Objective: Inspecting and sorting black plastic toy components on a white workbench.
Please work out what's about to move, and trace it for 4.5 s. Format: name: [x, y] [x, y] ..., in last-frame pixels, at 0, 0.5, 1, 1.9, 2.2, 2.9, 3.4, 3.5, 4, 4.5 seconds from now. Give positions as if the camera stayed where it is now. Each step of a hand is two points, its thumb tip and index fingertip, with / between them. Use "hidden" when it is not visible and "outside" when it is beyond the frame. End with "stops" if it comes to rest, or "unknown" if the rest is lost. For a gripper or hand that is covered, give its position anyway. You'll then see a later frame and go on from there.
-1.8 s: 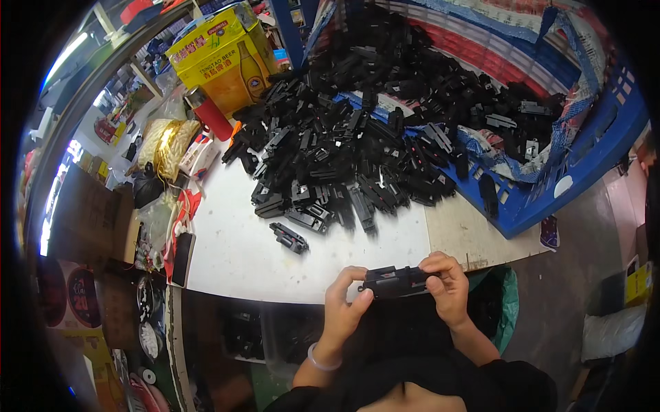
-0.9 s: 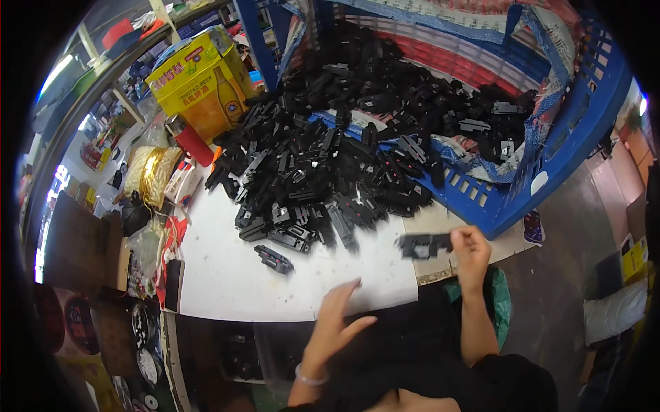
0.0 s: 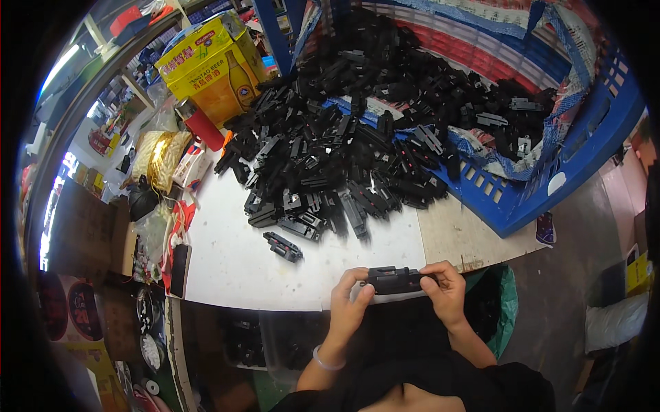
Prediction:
black plastic toy part: [354, 214] [354, 214] [380, 260] [392, 286] hidden hidden hidden hidden hidden hidden
black plastic toy part: [368, 200] [368, 200] [368, 200] [368, 200] [368, 200] [393, 244] [402, 277] [403, 278] hidden hidden
black plastic toy part: hidden hidden hidden hidden hidden [420, 203] [420, 203] [420, 203] [420, 203] [405, 210]
left hand: [370, 284]/[370, 278] [354, 234]/[362, 219] [388, 292]/[394, 287] [375, 287]/[372, 280] [371, 276]/[366, 257] [381, 245]/[377, 242] [377, 280]/[377, 261] [376, 281]/[376, 262] [294, 338]/[277, 331] [372, 310]/[375, 287]
right hand: [422, 280]/[423, 272] [444, 303]/[446, 290] [395, 274]/[387, 261] [414, 286]/[414, 270] [500, 289]/[501, 282] [404, 277]/[409, 253] [423, 283]/[421, 265] [424, 284]/[421, 265] [416, 248]/[416, 234] [417, 213]/[419, 187]

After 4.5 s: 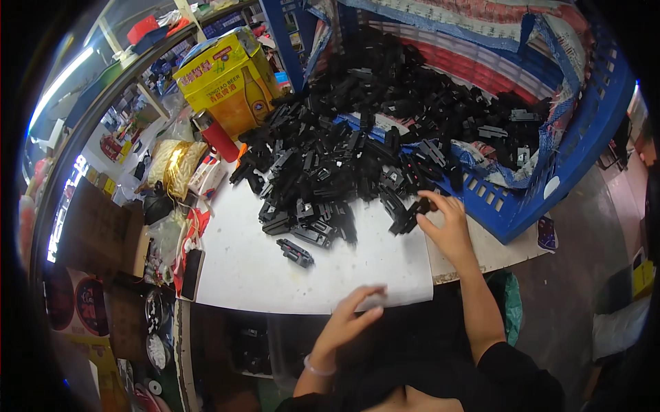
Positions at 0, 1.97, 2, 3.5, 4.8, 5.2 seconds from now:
black plastic toy part: [392, 205] [392, 205] [392, 205] [371, 254] [386, 287] hidden
left hand: [380, 311]/[382, 290] [384, 274]/[371, 252] [380, 274]/[362, 251] [370, 284]/[368, 268] [366, 291]/[363, 285] [302, 343]/[288, 330]
right hand: [422, 220]/[424, 195] [417, 264]/[419, 257] [423, 264]/[423, 258] [376, 280]/[376, 260] [413, 280]/[409, 274] [402, 224]/[405, 216]

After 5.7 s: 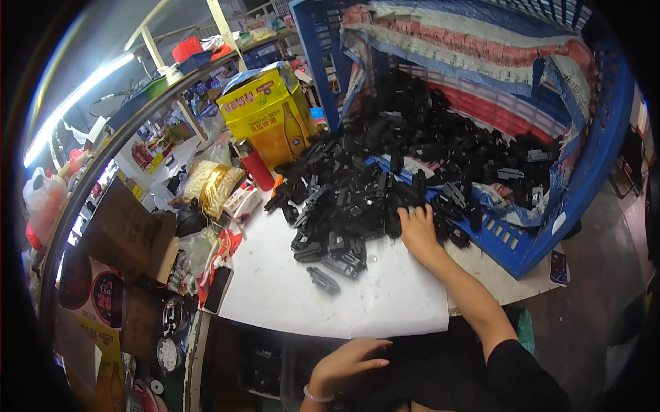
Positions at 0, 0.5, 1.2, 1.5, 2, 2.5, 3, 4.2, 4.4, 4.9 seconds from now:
black plastic toy part: [412, 208] [404, 310] [409, 303] [421, 307] hidden hidden hidden hidden hidden hidden
black plastic toy part: [323, 280] [323, 280] [323, 280] [323, 280] [322, 280] [396, 320] [409, 312] hidden hidden hidden
black plastic toy part: [340, 266] [340, 266] [340, 266] [340, 266] [340, 266] [340, 266] [340, 266] [340, 266] [341, 277] [404, 304]
left hand: [386, 362]/[389, 342] [377, 299]/[406, 303] [388, 305]/[392, 301] [403, 316]/[400, 308] [306, 288]/[318, 270] [376, 337]/[399, 334] [377, 326]/[384, 303] [328, 271]/[332, 256] [330, 283]/[335, 274] [397, 320]/[384, 309]
right hand: [405, 227]/[403, 211] [436, 327]/[430, 336] [432, 306]/[433, 293] [443, 309]/[448, 299] [495, 339]/[498, 319] [401, 314]/[389, 307] [438, 301]/[432, 300] [495, 328]/[496, 317] [462, 329]/[459, 319] [425, 311]/[424, 301]

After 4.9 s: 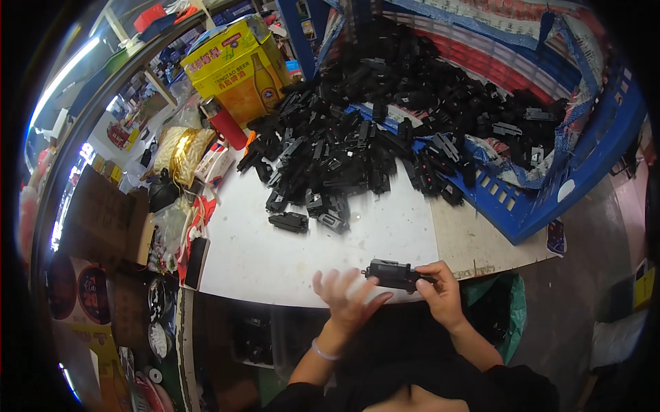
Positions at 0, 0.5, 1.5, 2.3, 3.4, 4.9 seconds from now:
black plastic toy part: [393, 275] [403, 284] hidden hidden hidden hidden
black plastic toy part: hidden hidden [421, 185] [387, 274] hidden hidden
black plastic toy part: hidden hidden hidden [442, 190] [395, 256] hidden
left hand: [385, 290]/[370, 280] [380, 288]/[379, 279] [370, 323]/[372, 302] [370, 277]/[364, 274] [383, 272]/[369, 252] [312, 213]/[302, 222]
right hand: [417, 281]/[415, 269] [425, 286]/[419, 274] [418, 183]/[421, 171] [411, 276]/[414, 261] [417, 241]/[421, 240] [464, 300]/[464, 284]

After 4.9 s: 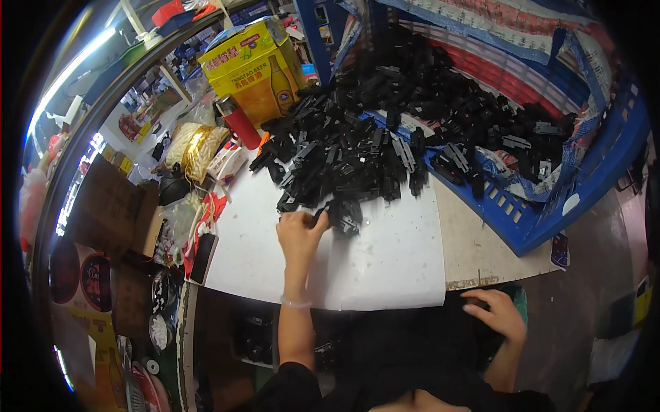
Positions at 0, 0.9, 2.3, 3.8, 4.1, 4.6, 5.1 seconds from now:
black plastic toy part: [319, 215] [403, 292] hidden hidden hidden hidden hidden
black plastic toy part: [346, 221] [346, 221] [384, 267] hidden hidden hidden hidden
black plastic toy part: [477, 185] [477, 185] [477, 185] [477, 185] [481, 181] [446, 265] [438, 275]
left hand: [323, 215]/[312, 223] [378, 296]/[375, 287] [376, 281]/[378, 262] [395, 281]/[396, 270] [418, 295]/[422, 283] [420, 275]/[417, 259] [416, 282]/[413, 270]
right hand: [468, 308]/[468, 292] [430, 290]/[429, 281] [397, 268]/[397, 256] [494, 274]/[499, 259] [474, 187]/[479, 174] [474, 267]/[469, 261] [462, 280]/[462, 272]

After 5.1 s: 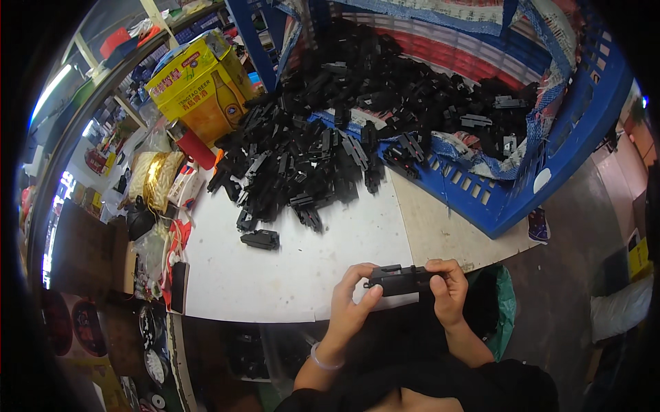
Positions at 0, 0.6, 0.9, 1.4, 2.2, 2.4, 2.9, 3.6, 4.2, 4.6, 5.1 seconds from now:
black plastic toy part: [308, 216] [303, 217] [334, 251] [391, 280] [382, 293] hidden hidden hidden hidden hidden hidden
black plastic toy part: hidden hidden [324, 219] [324, 219] [324, 219] [324, 219] [326, 212] [350, 299] hidden hidden hidden
black plastic toy part: hidden hidden [294, 211] [294, 211] [294, 211] [294, 211] [294, 211] [294, 211] [294, 211] [296, 209] [347, 284]
left hand: [380, 288]/[377, 274] [315, 224]/[300, 231] [327, 260]/[329, 273] [378, 302]/[372, 285] [365, 295]/[359, 290] [328, 315]/[323, 308] [314, 351]/[312, 336] [344, 300]/[346, 295] [302, 253]/[302, 233] [299, 229]/[306, 222] [367, 315]/[349, 302]
right hand: [430, 278]/[428, 269] [444, 311]/[445, 299] [385, 306]/[380, 288] [393, 268]/[398, 246] [407, 290]/[405, 277] [401, 297]/[400, 282] [330, 231]/[327, 220] [400, 287]/[395, 280] [506, 291]/[508, 280] [415, 309]/[412, 296] [379, 290]/[371, 279]

